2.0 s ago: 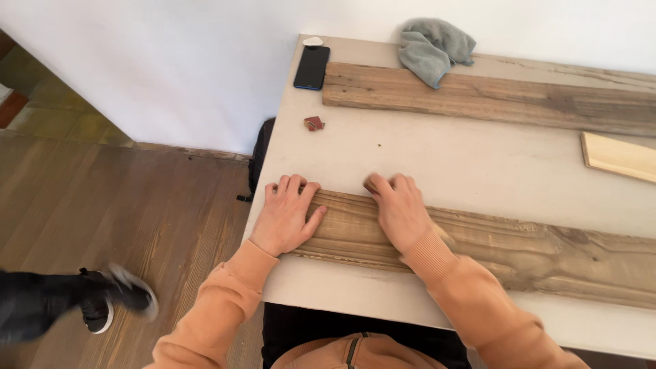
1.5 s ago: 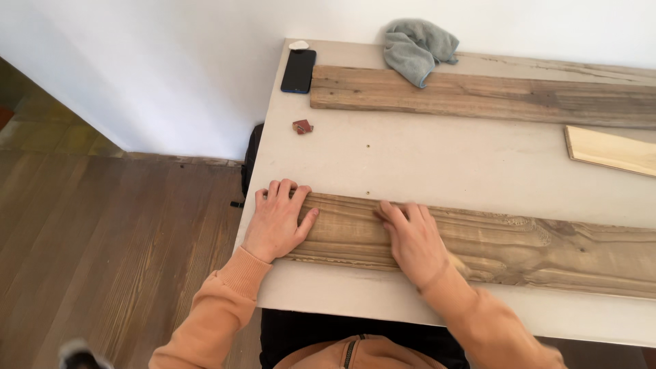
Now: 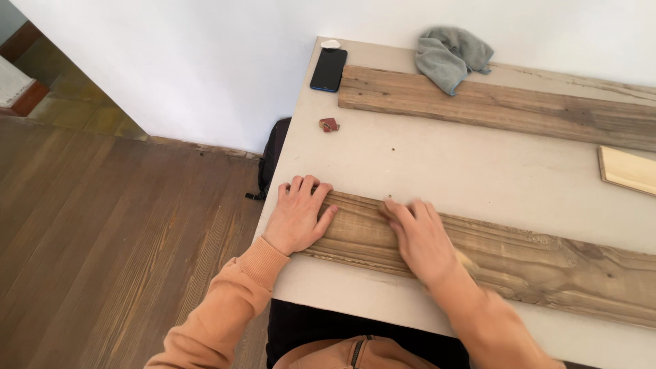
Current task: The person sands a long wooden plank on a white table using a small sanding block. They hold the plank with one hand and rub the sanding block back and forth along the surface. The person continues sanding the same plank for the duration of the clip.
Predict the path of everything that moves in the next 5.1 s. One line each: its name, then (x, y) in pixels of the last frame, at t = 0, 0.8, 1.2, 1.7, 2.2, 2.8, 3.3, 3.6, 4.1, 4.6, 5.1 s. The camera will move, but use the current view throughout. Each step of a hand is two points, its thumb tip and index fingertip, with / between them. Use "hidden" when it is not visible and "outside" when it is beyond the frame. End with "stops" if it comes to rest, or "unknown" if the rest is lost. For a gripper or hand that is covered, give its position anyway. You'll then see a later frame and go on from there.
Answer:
small wooden sanding block: (428, 237) (458, 288) (412, 219) (401, 218) (420, 243) (454, 242) (432, 256) (459, 249) (434, 257) (452, 266) (502, 258)
left hand: (334, 210)/(329, 194) (333, 208)/(327, 193) (333, 209)/(328, 194) (336, 215)/(330, 194) (344, 272)/(347, 194) stops
right hand: (392, 225)/(386, 206) (419, 263)/(416, 241) (383, 210)/(378, 193) (372, 208)/(366, 192) (394, 235)/(381, 217) (412, 234)/(399, 226) (401, 250)/(383, 242) (419, 250)/(403, 242) (414, 265)/(392, 253) (435, 280)/(403, 266) (466, 264)/(442, 254)

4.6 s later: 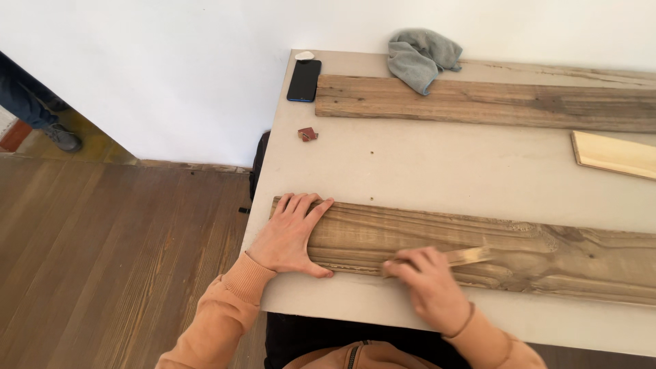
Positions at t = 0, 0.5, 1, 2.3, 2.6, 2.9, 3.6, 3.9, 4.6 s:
small wooden sanding block: (437, 261) (484, 249) (461, 263) (452, 262) (448, 250) (469, 235) (464, 253) (460, 256) (460, 221)
right hand: (421, 277)/(389, 265) (452, 258)/(427, 250) (440, 271)/(414, 266) (435, 274)/(408, 262) (420, 255)/(408, 251) (430, 244)/(419, 236) (442, 258)/(416, 254) (431, 260)/(416, 251) (422, 224)/(412, 211)

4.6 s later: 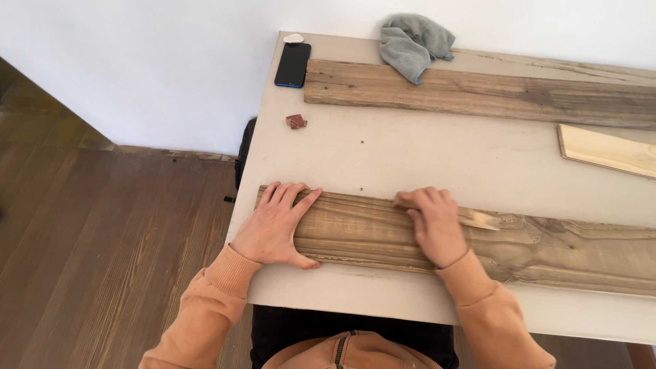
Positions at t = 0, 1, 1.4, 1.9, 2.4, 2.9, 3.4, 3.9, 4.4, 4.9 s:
small wooden sanding block: (448, 212) (468, 220) (452, 218) (465, 208) (430, 209) (431, 223) (435, 210) (464, 232) (446, 249) (436, 252)
left hand: (317, 269)/(320, 193) (317, 268)/(320, 192) (317, 269)/(320, 193) (315, 269)/(321, 194) (316, 268)/(320, 193) (316, 267)/(321, 193) (317, 268)/(322, 193) (346, 275)/(345, 199) (371, 275)/(387, 201) (362, 274)/(381, 203)
right hand: (411, 215)/(401, 202) (428, 218)/(417, 206) (415, 220)/(405, 209) (421, 211)/(414, 199) (397, 217)/(386, 204) (398, 226)/(387, 215) (396, 216)/(386, 203) (424, 235)/(412, 222) (421, 256)/(402, 246) (414, 263)/(393, 255)

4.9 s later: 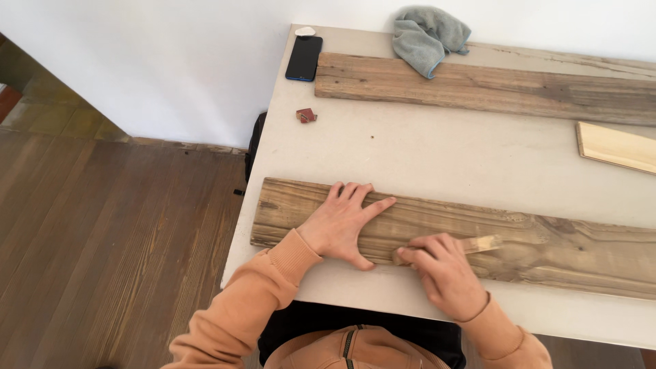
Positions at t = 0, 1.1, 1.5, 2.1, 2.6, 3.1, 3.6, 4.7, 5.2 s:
small wooden sanding block: (447, 250) (442, 243) (438, 246) (442, 237) (435, 248) (451, 241) (451, 238) (464, 228) (432, 241)
long weathered plank with wavy grain: (458, 241) (450, 236) (451, 236) (451, 237) (454, 237) (450, 235) (449, 233) stops
left hand: (371, 270)/(392, 199) (361, 262)/(382, 192) (361, 260)/(381, 191) (362, 260)/(383, 190) (363, 258)/(383, 189) stops
right hand: (424, 261)/(403, 252) (424, 252)/(397, 246) (416, 257)/(391, 250) (412, 245)/(394, 236) (413, 256)/(389, 247) (418, 250)/(399, 239) (411, 240)/(398, 230) (422, 234)/(409, 221) (402, 248)/(387, 239)

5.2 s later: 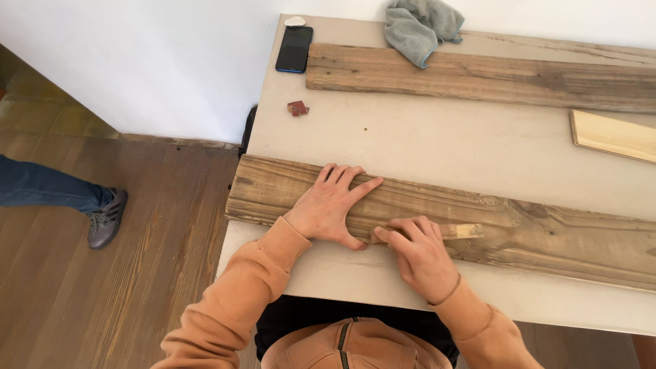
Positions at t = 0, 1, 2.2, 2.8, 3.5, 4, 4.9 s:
small wooden sanding block: (427, 234) (431, 224) (398, 237) (393, 225) (449, 229) (450, 232) (420, 245)
long weathered plank with wavy grain: (442, 223) (440, 223) (432, 222) stops
left hand: (361, 249)/(379, 181) (355, 253)/(369, 179) (332, 205)/(339, 176) (329, 199)/(331, 170) (354, 262)/(350, 216) (370, 273)/(371, 242) (328, 199)/(325, 166)
right hand: (397, 241)/(382, 233) (390, 230)/(381, 219) (363, 242)/(351, 233) (354, 235)/(345, 224) (407, 230)/(400, 219) (411, 230)/(404, 219) (381, 250)/(373, 239)

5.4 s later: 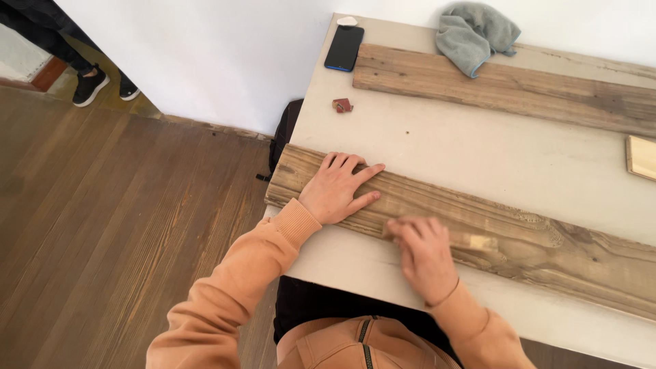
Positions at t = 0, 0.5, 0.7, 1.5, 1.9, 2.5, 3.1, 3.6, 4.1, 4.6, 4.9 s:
small wooden sanding block: (442, 237) (408, 230) (431, 227) (421, 221) (499, 268) (509, 246) (475, 251) (500, 239) (490, 238) (484, 247) (486, 242)
left hand: (379, 194)/(380, 166) (373, 182)/(379, 163) (371, 180)/(379, 163) (366, 181)/(377, 166) (367, 180)/(377, 164) (386, 207)/(389, 172) (360, 233)/(392, 176) (391, 242)/(420, 184) stops
right hand: (395, 237)/(384, 227) (370, 237)/(359, 228) (383, 229)/(372, 219) (382, 230)/(370, 225) (452, 260)/(442, 246) (457, 235)/(451, 222) (439, 252)/(430, 242) (448, 238)/(439, 227) (445, 239)/(437, 226) (443, 250)/(434, 239) (447, 243)/(438, 232)

